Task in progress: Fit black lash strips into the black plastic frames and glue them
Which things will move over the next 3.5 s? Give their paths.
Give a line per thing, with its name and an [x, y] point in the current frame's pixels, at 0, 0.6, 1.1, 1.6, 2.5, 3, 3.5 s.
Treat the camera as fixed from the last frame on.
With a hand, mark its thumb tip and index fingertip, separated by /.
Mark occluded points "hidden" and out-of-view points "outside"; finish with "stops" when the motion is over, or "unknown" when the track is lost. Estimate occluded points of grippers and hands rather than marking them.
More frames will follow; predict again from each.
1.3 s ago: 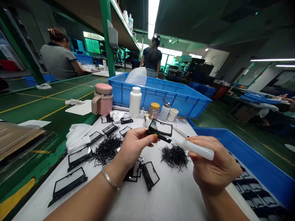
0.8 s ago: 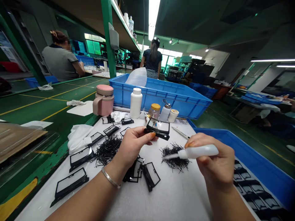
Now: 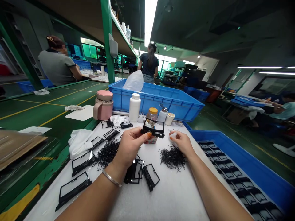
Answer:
black plastic frame: [153, 128] [140, 120] [150, 128] [155, 134] [155, 134] [155, 133] [145, 124]
thin applicator stick: hidden hidden [177, 125] [166, 129] [168, 131] [171, 130] [167, 128]
left hand: [153, 132]/[153, 135] [140, 125]/[141, 126] [149, 132]/[149, 135] [155, 137]/[156, 140] [155, 138]/[155, 140] [154, 138]/[155, 140] [146, 129]/[145, 130]
right hand: [170, 136]/[171, 134] [151, 129]/[150, 128] [191, 119]/[187, 121] [176, 124]/[172, 125] [179, 123]/[176, 126] [184, 122]/[181, 125] [180, 121]/[178, 124]

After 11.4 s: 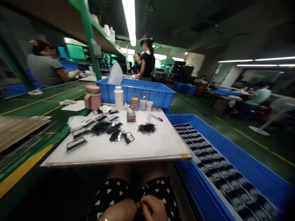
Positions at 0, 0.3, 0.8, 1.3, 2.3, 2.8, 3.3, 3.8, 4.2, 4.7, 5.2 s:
black plastic frame: [129, 138] [129, 138] [129, 138] [135, 106] [140, 110] [137, 112] [138, 111] [131, 115] stops
thin black lash strip: hidden hidden hidden hidden hidden hidden [138, 123] [132, 116] stops
right hand: [145, 207]/[140, 206] [152, 154]/[151, 153] [133, 141]/[135, 143] [133, 111]/[137, 117] [142, 111]/[143, 111] [140, 113]/[141, 112] [141, 112]/[143, 112] [134, 116]/[135, 115] [132, 119]/[131, 117] stops

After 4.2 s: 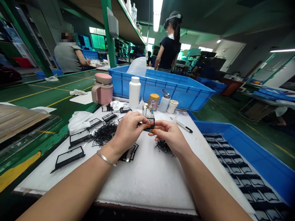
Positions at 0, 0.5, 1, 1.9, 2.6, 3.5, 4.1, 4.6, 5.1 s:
black plastic frame: [148, 124] [149, 123] [149, 122] [152, 122] [150, 125] [150, 124] [149, 125] [155, 120] [154, 121]
left hand: [147, 123]/[150, 125] [147, 123]/[149, 125] [146, 123]/[148, 124] [130, 105]/[130, 105] [99, 128]/[102, 129] [104, 142]/[108, 144] [120, 120]/[124, 113] [149, 123]/[146, 123] [151, 125]/[149, 126]
right hand: [152, 130]/[150, 125] [153, 129]/[150, 124] [152, 129]/[151, 124] [159, 124]/[159, 124] [157, 128]/[158, 125] [156, 127]/[156, 124] [155, 127]/[155, 125] [158, 122]/[158, 123] [156, 124]/[155, 122]

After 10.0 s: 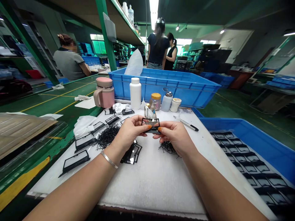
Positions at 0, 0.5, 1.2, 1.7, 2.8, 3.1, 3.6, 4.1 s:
black plastic frame: [150, 125] [152, 124] [154, 127] [154, 126] [156, 122] [157, 126] [155, 126] [155, 128]
left hand: [153, 126]/[150, 122] [154, 126]/[150, 124] [158, 128]/[153, 125] [157, 128]/[152, 126] [150, 121]/[148, 123] [151, 126]/[150, 126] [151, 126]/[153, 126] [154, 130]/[154, 129]
right hand: [157, 129]/[152, 126] [156, 128]/[154, 126] [156, 132]/[156, 129] [156, 132]/[156, 129] [163, 119]/[159, 124] [159, 128]/[156, 117] [157, 129]/[158, 130] [157, 127]/[155, 128]

